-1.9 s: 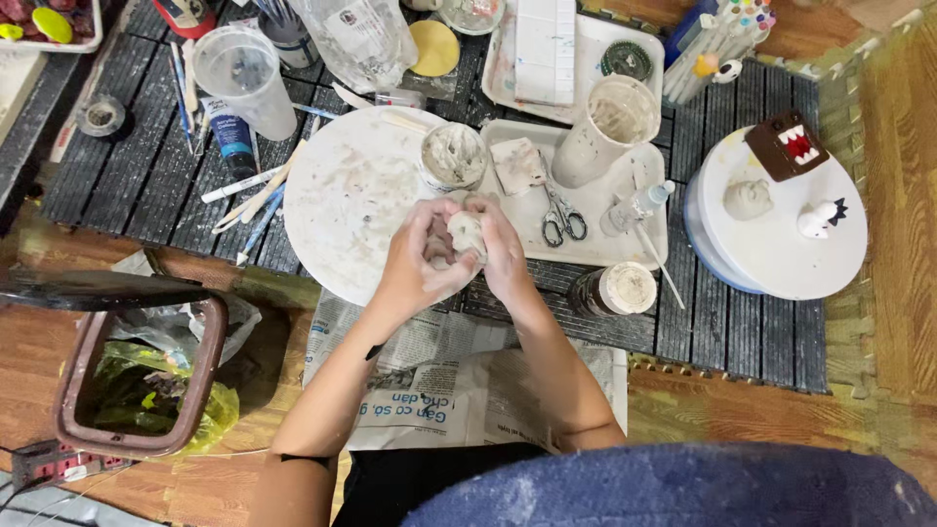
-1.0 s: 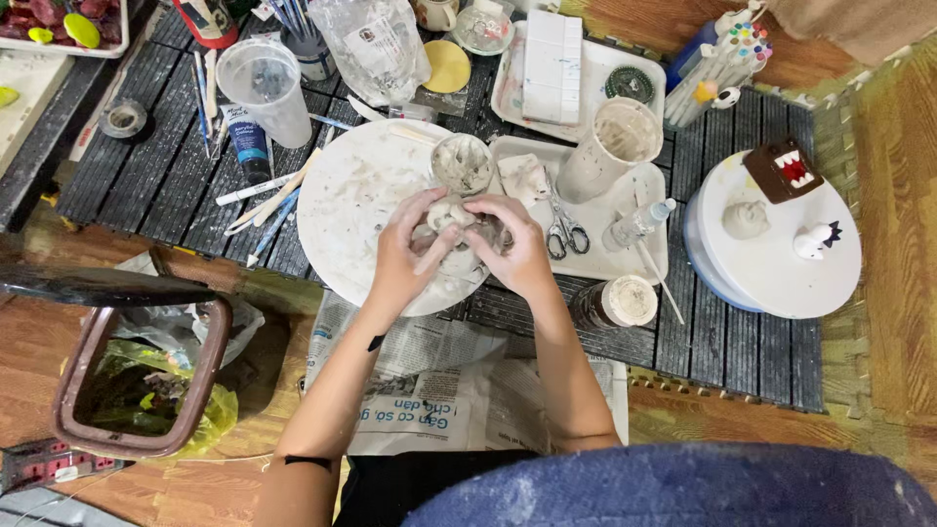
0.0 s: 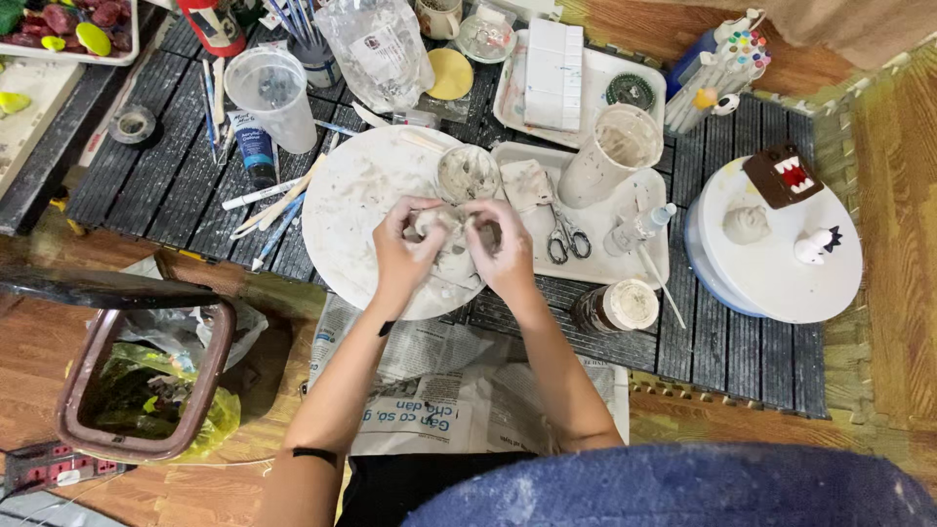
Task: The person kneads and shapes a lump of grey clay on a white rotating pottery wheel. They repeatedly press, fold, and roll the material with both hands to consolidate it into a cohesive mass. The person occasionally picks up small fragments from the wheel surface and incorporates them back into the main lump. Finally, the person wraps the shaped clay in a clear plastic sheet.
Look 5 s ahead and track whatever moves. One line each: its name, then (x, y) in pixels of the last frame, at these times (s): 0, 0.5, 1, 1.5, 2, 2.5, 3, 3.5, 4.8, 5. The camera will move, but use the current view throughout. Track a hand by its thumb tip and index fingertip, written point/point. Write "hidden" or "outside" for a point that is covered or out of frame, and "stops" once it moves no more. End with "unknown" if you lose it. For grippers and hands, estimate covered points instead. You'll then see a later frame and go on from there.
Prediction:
small grey clay lump: (430, 224) (384, 224) (396, 227) (406, 242) (427, 245) (432, 243) (431, 239) (431, 238) (397, 236) (400, 235)
large grey clay lump: (457, 258) (445, 244) (443, 257) (441, 269) (435, 299) (435, 299) (435, 299) (435, 299) (442, 261) (445, 256)
left hand: (436, 222)/(434, 205) (377, 237)/(373, 198) (393, 245)/(382, 202) (410, 257)/(397, 211) (434, 258)/(415, 221) (441, 251)/(424, 218) (434, 238)/(424, 213) (441, 247)/(421, 205) (390, 240)/(395, 212) (393, 242)/(398, 212)
right hand: (470, 226)/(472, 213) (468, 262)/(449, 247) (470, 266)/(459, 251) (468, 266)/(457, 261) (440, 255)/(436, 215) (445, 250)/(437, 220) (455, 234)/(437, 210) (456, 230)/(448, 218) (471, 253)/(471, 218) (473, 249)/(479, 207)

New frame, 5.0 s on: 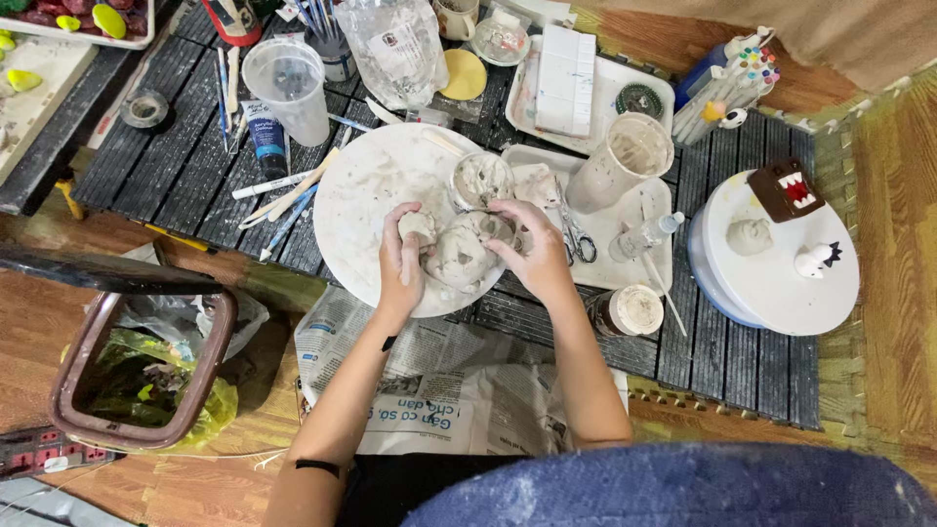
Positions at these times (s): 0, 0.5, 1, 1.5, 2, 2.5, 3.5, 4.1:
small grey clay lump: (417, 230) (412, 229) (414, 234) (400, 223) (456, 245) (464, 243) (471, 219) (380, 221)
large grey clay lump: (464, 250) (462, 256) (462, 262) (456, 263) hidden hidden hidden (492, 235)
left hand: (411, 236)/(416, 208) (403, 234)/(411, 206) (407, 239)/(414, 212) (406, 231)/(388, 201) (459, 257)/(449, 221) (463, 248)/(461, 223) (444, 204)/(455, 189) (395, 227)/(373, 203)
right hand: (488, 246)/(496, 205) (492, 251)/(501, 225) (490, 249)/(502, 235) (496, 250)/(513, 227) (457, 262)/(469, 226) (473, 247)/(478, 233) (490, 218)/(497, 206) (483, 251)/(486, 229)

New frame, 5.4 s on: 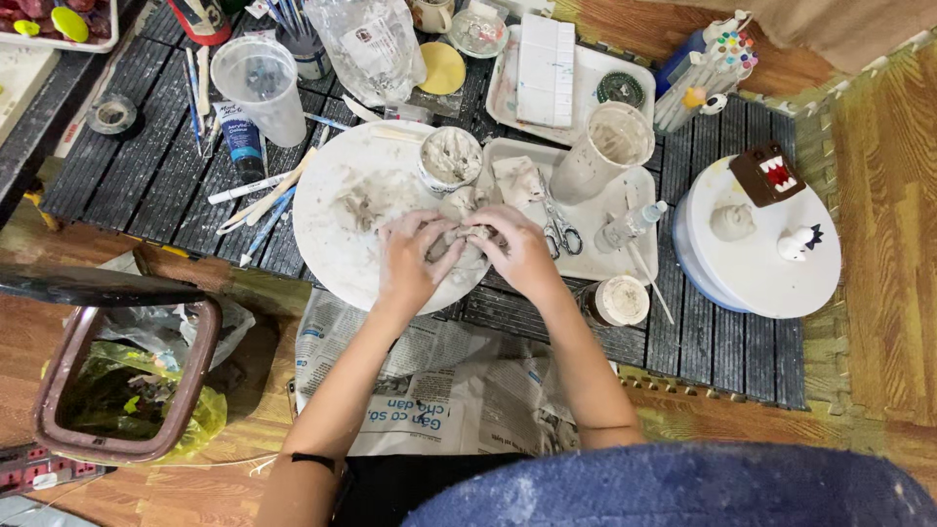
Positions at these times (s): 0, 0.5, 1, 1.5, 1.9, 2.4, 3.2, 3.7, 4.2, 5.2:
small grey clay lump: (356, 206) (356, 206) (356, 206) (356, 206) (356, 206) (356, 206) (356, 206) (360, 233) (447, 243) (397, 220)
large grey clay lump: (460, 243) (458, 240) (458, 243) (455, 228) (470, 218) (470, 217) (447, 210) stops
left hand: (459, 247)/(452, 227) (455, 238)/(450, 218) (452, 237)/(445, 231) (454, 242)/(421, 196) (459, 240)/(450, 206) (457, 244)/(443, 213) (367, 220)/(348, 179) (386, 241)/(359, 196) (452, 264)/(444, 218) (386, 226)/(392, 205)
right hand: (474, 239)/(470, 216) (467, 225)/(465, 209) (469, 230)/(473, 215) (473, 242)/(465, 226) (470, 239)/(502, 187) (468, 254)/(482, 207) (473, 246)/(504, 214) (491, 201)/(506, 182) (453, 255)/(455, 220) (510, 204)/(517, 176)

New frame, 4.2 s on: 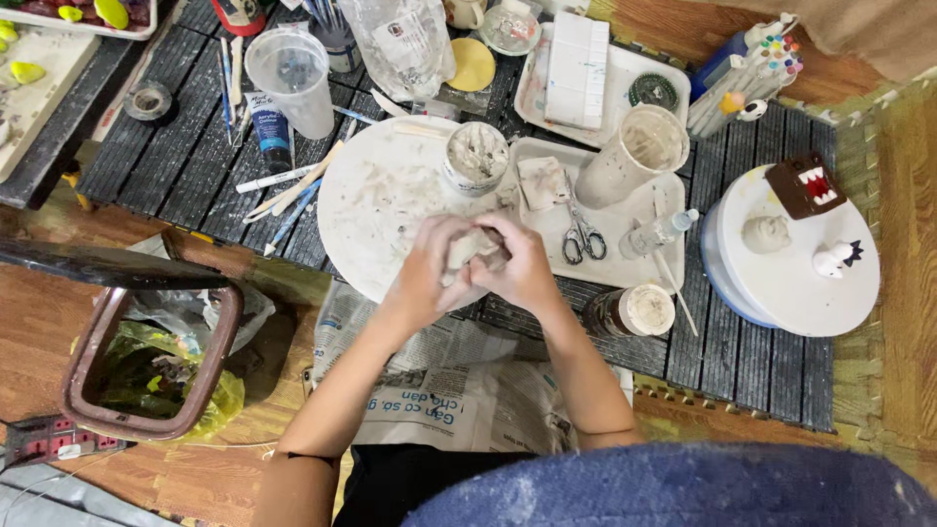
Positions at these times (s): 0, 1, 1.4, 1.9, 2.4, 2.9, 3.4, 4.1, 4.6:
small grey clay lump: (470, 250) (419, 223) (419, 228) (423, 230) (427, 236) (429, 238) (424, 236) (406, 239) (382, 235)
large grey clay lump: (476, 235) (476, 235) (492, 216) (494, 223) (489, 222) (481, 217) stops
left hand: (474, 270)/(468, 224) (408, 227)/(415, 206) (415, 230)/(420, 217) (418, 234)/(421, 219) (421, 238)/(428, 224) (420, 239)/(428, 222) (419, 239)/(425, 223) (412, 251)/(408, 221) (385, 241)/(377, 217)
right hand: (475, 259)/(478, 225) (536, 208)/(544, 180) (501, 219)/(517, 198) (505, 223)/(513, 206) (507, 228)/(521, 196) (497, 219)/(492, 204) (499, 228)/(506, 205) (459, 251)/(475, 222) (401, 248)/(410, 218)

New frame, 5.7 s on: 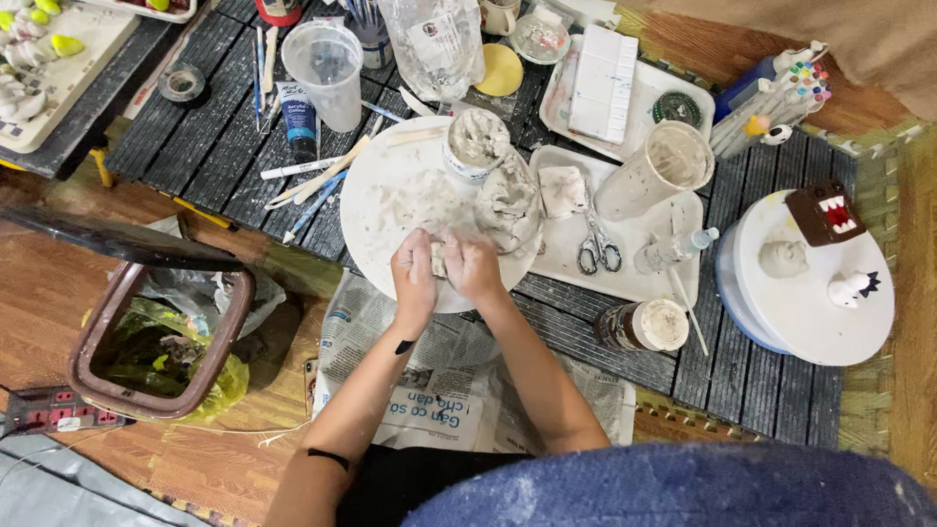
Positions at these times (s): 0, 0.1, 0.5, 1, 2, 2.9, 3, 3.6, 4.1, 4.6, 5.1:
small grey clay lump: (439, 258) (440, 258) (520, 277) (505, 291) (513, 281) (489, 244) (485, 240) (492, 238) (498, 226) (432, 209) (460, 237)
large grey clay lump: (507, 202) (507, 202) (522, 207) (521, 222) (506, 233) (487, 274) (487, 274) (487, 274) (487, 274) (487, 274) (508, 247)
left hand: (422, 238)/(436, 249) (423, 234)/(433, 249) (494, 197)/(485, 201) (531, 251)/(523, 213) (493, 253)/(484, 222) (484, 222)/(496, 236) (483, 215)/(491, 228) (501, 249)/(494, 222) (500, 228)/(497, 220) (432, 211)/(421, 196) (451, 248)/(449, 224)
right hand: (449, 237)/(439, 234) (451, 238)/(446, 236) (547, 263)/(525, 257) (527, 276)/(498, 286) (540, 265)/(518, 264) (518, 220)/(494, 229) (513, 216)/(494, 222) (524, 211)/(501, 223) (530, 210)/(512, 212) (500, 249)/(546, 227) (478, 260)/(546, 221)

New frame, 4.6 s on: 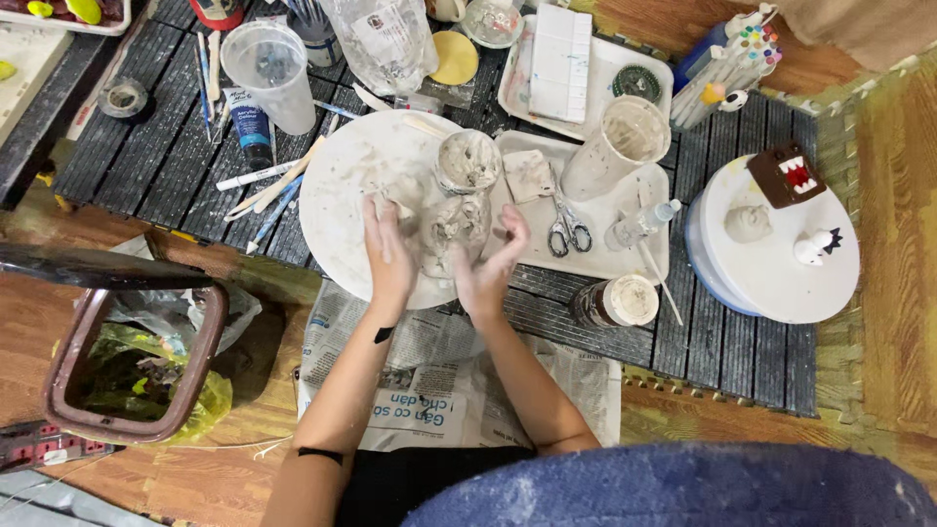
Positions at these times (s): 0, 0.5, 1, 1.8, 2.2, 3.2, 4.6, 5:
small grey clay lump: (392, 205) (423, 230) (295, 195) (297, 242) (310, 246) (370, 234) hidden hidden
large grey clay lump: (455, 231) (469, 237) (339, 205) (351, 245) (362, 262) (377, 257) (374, 245) (369, 236)
white pottery wheel: (400, 209) (400, 209) (400, 209) (391, 227) (388, 226) (388, 216) stops
left hand: (391, 207)/(380, 192) (414, 243)/(411, 219) (279, 208)/(275, 194) (279, 241)/(287, 236) (328, 257)/(294, 228) (390, 220)/(367, 233) (377, 244)/(356, 219) (370, 235)/(357, 221)
right hand: (465, 239)/(509, 212) (444, 253)/(507, 207) (325, 226)/(330, 156) (311, 234)/(322, 226) (320, 255)/(314, 234) (397, 213)/(389, 213) (384, 233)/(377, 210) (381, 231)/(368, 214)

